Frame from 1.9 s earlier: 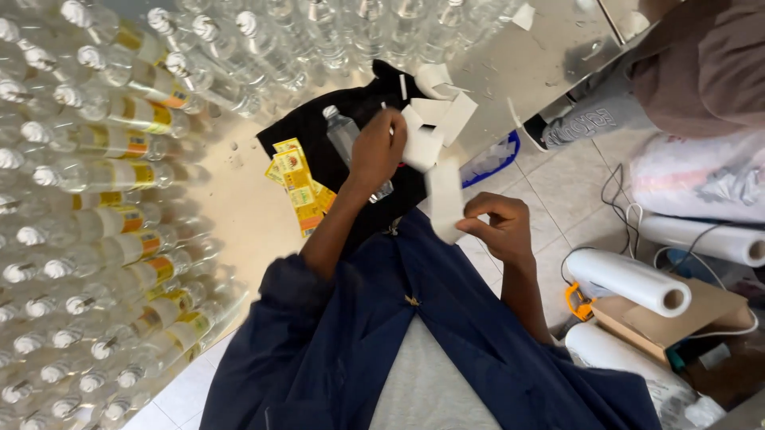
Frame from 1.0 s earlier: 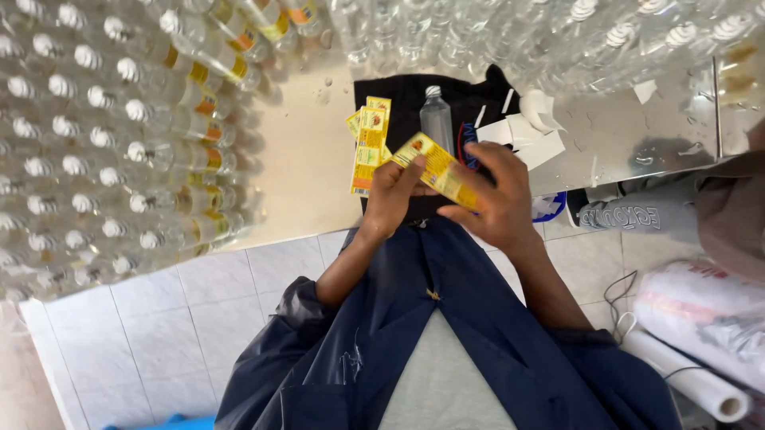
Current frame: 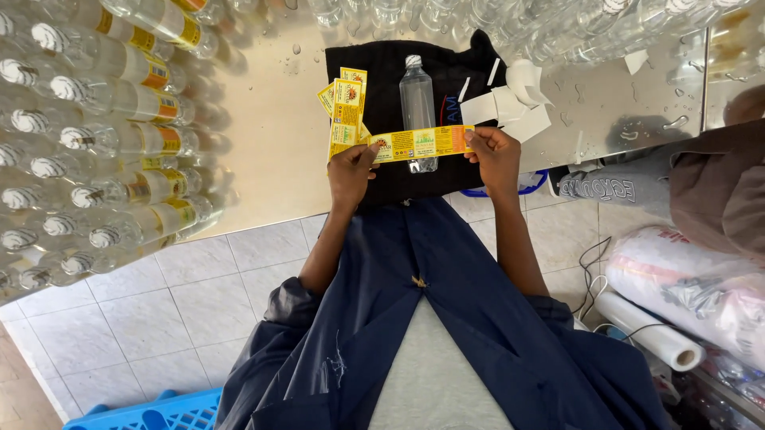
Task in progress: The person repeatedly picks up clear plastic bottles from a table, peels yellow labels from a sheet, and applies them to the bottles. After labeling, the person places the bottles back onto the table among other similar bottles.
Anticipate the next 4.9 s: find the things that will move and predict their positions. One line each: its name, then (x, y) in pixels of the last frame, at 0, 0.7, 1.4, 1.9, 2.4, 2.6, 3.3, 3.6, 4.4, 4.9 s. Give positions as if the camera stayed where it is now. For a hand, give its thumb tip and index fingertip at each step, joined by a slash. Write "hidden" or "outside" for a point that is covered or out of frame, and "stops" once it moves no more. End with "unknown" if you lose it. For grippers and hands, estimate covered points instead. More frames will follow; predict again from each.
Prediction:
clear plastic bottle with white cap: (417, 113) (417, 113) (417, 113) (417, 113) (428, 118) (441, 130) (420, 124) (416, 128) (449, 132) (452, 138)
yellow bottle label: (417, 143) (418, 143) (448, 140) (456, 140) (429, 133) (401, 152) (389, 147) (385, 141) (411, 151) (428, 165)
left hand: (377, 144)/(377, 147) (376, 147)/(377, 149) (420, 143)/(418, 148) (458, 157)/(464, 133) (424, 154)/(413, 130) (378, 176)/(381, 152) (425, 177)/(343, 132) (416, 163)/(335, 130) (417, 190)/(417, 144) (426, 204)/(450, 190)
right hand: (465, 133)/(468, 132) (462, 133)/(465, 131) (493, 129)/(496, 128) (498, 131)/(500, 130) (512, 124)/(507, 118) (499, 107)/(459, 84) (449, 69)/(445, 68) (440, 92)/(449, 77) (484, 72)/(469, 70) (463, 79)/(454, 77)

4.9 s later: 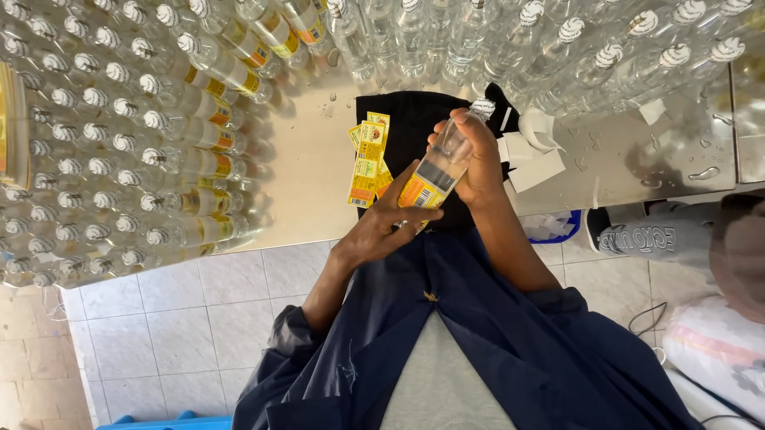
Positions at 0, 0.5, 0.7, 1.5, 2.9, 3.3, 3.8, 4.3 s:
clear plastic bottle with white cap: (443, 165) (430, 173) (411, 191) (201, 101) hidden hidden hidden hidden
yellow bottle label: (424, 190) (421, 201) (407, 223) hidden hidden hidden hidden hidden
yellow bottle label: hidden hidden hidden hidden (389, 209) (387, 181) (363, 177) (358, 171)
left hand: (418, 223)/(440, 211) (440, 229)/(428, 195) (415, 251)/(406, 200) (344, 191)/(336, 168) (370, 190)/(378, 200) (356, 196)/(370, 179) (366, 207)/(350, 171) (360, 197)/(361, 178)
right hand: (460, 118)/(454, 116) (434, 135)/(430, 128) (402, 157)/(396, 147) (204, 113)/(204, 74) (411, 173)/(444, 144) (407, 214)/(406, 210) (376, 206)/(373, 194) (367, 192)/(386, 171)

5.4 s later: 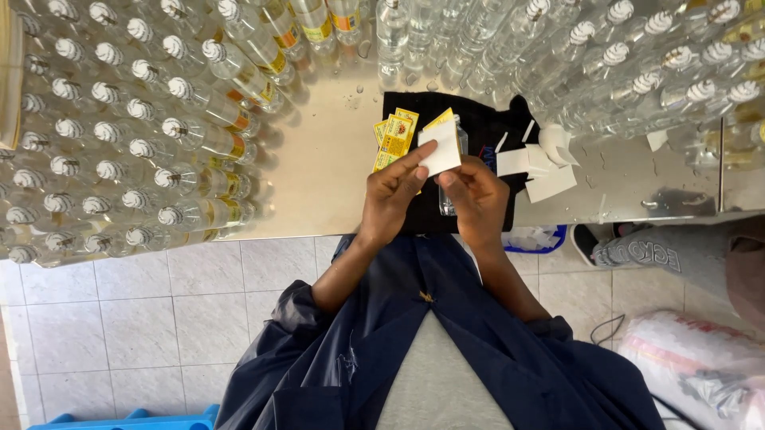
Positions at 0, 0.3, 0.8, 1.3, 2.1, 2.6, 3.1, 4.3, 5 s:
yellow bottle label: (440, 145) (437, 148) (421, 153) (468, 166) (416, 145) (424, 142) (382, 150) (446, 196) (569, 200)
left hand: (421, 171)/(431, 147) (432, 176)/(434, 152) (407, 173)/(415, 151) (453, 179)/(463, 160) (390, 148)/(389, 126) (427, 177)/(413, 139) (385, 186)/(367, 164) (446, 185)/(452, 184) (543, 159)/(563, 137)
right hand: (438, 175)/(443, 170) (440, 177)/(444, 168) (422, 183)/(426, 175) (462, 189)/(465, 187) (545, 173)/(548, 174) (468, 165)/(467, 146) (398, 181)/(400, 170) (455, 190)/(453, 182) (588, 203)/(588, 197)

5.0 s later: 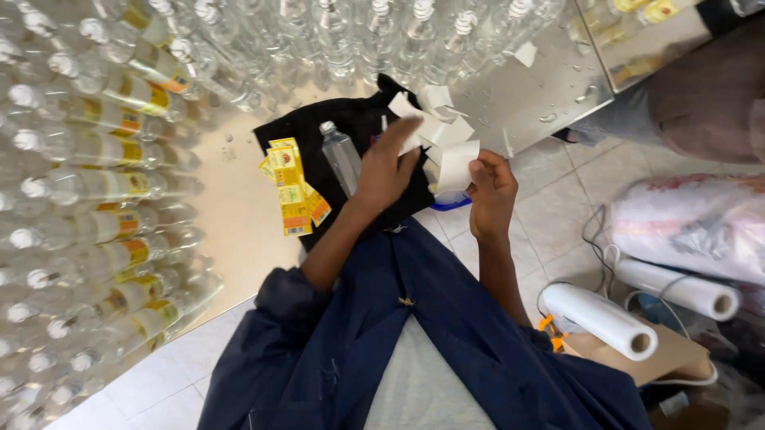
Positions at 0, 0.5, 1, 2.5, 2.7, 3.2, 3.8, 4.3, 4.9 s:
clear plastic bottle with white cap: (343, 162) (343, 162) (343, 162) (343, 162) (343, 162) (343, 162) (343, 162) (343, 162) (388, 182)
yellow bottle label: (457, 166) (400, 155) (379, 152) (369, 194) (369, 193) (371, 195) (392, 184) (394, 179) (358, 203)
white label backing paper: (408, 121) (412, 103) stops
left hand: (412, 142)/(419, 115) (351, 162)/(356, 151) (341, 193)/(346, 178) (323, 208)/(322, 206) (321, 209)/(322, 206) (325, 209)/(325, 208) (355, 200)/(355, 203) (385, 199)/(352, 176) (331, 231)/(377, 205)
right hand: (474, 163)/(473, 156) (407, 156)/(386, 163) (393, 167)/(395, 158) (393, 171)/(393, 171) (393, 170)/(394, 169) (392, 171)/(392, 171) (411, 160)/(411, 160) (411, 163)/(411, 168) (417, 146)/(371, 115)

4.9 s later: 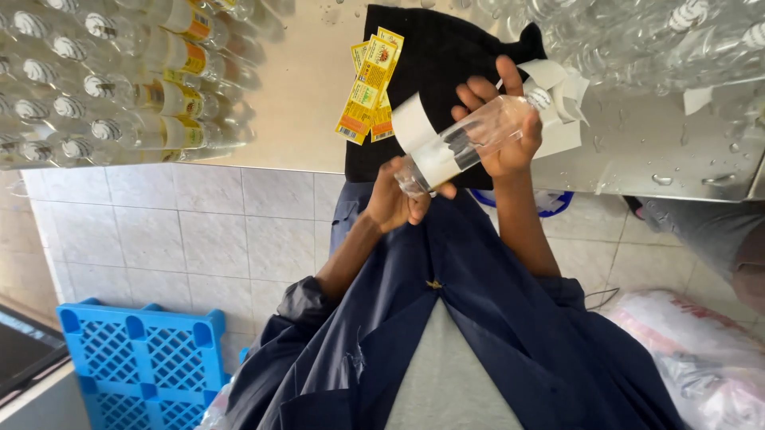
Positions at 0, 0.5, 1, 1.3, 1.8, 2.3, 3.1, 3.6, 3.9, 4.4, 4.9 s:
clear plastic bottle with white cap: (470, 141) (425, 119) (404, 118) (401, 135) (401, 137) (217, 88) (178, 81) stops
yellow bottle label: (424, 143) (405, 150) (386, 147) (385, 171) (385, 174) (228, 107) hidden hidden (192, 85) stops
clear plastic bottle with white cap: hidden hidden hidden hidden hidden hidden outside (421, 78) (428, 117) (400, 114) (400, 114)
yellow bottle label: hidden hidden hidden hidden hidden hidden (385, 90) (385, 90) (375, 88) (392, 65) (388, 82)
left hand: (389, 153)/(446, 156) (405, 187)/(408, 131) (399, 177)/(377, 106) (397, 162)/(405, 139) (379, 212)/(392, 160) (252, 127)/(207, 109) (370, 125)/(352, 89) (348, 119)/(351, 102) (343, 104)/(345, 98) (359, 101)/(360, 94) (373, 115)/(350, 61)
right hand: (532, 122)/(505, 60) (454, 58)/(445, 64) (413, 59)/(410, 67) (398, 75)/(398, 79) (398, 73)/(393, 82) (183, 89)/(175, 55) outside (422, 58)/(486, 13) (423, 72)/(454, 37) (387, 91)/(393, 80) (406, 105)/(397, 96)

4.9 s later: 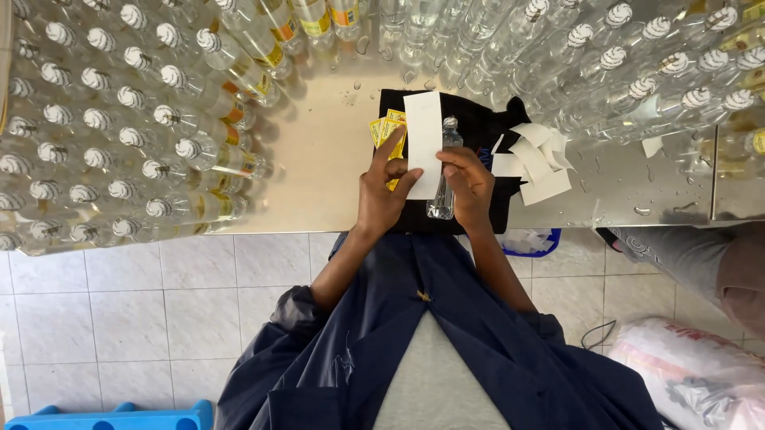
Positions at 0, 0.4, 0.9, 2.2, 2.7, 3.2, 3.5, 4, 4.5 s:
yellow bottle label: (423, 145) (432, 139) (432, 146) (426, 161) (434, 145) (442, 156) (443, 157) (445, 153) (372, 124)
left hand: (415, 171)/(395, 131) (427, 184)/(426, 152) (420, 179)/(424, 167) (422, 180)/(425, 173) (420, 179)/(427, 168) (422, 182)/(429, 170) (426, 184)/(434, 170) (434, 182)/(441, 169) (373, 156)/(342, 132)
right hand: (446, 162)/(439, 154) (437, 177)/(447, 146) (433, 183)/(447, 148) (427, 173)/(431, 165) (430, 175)/(433, 173) (438, 179)/(444, 178) (441, 181)/(447, 182) (446, 182)/(449, 184) (540, 173)/(543, 169)

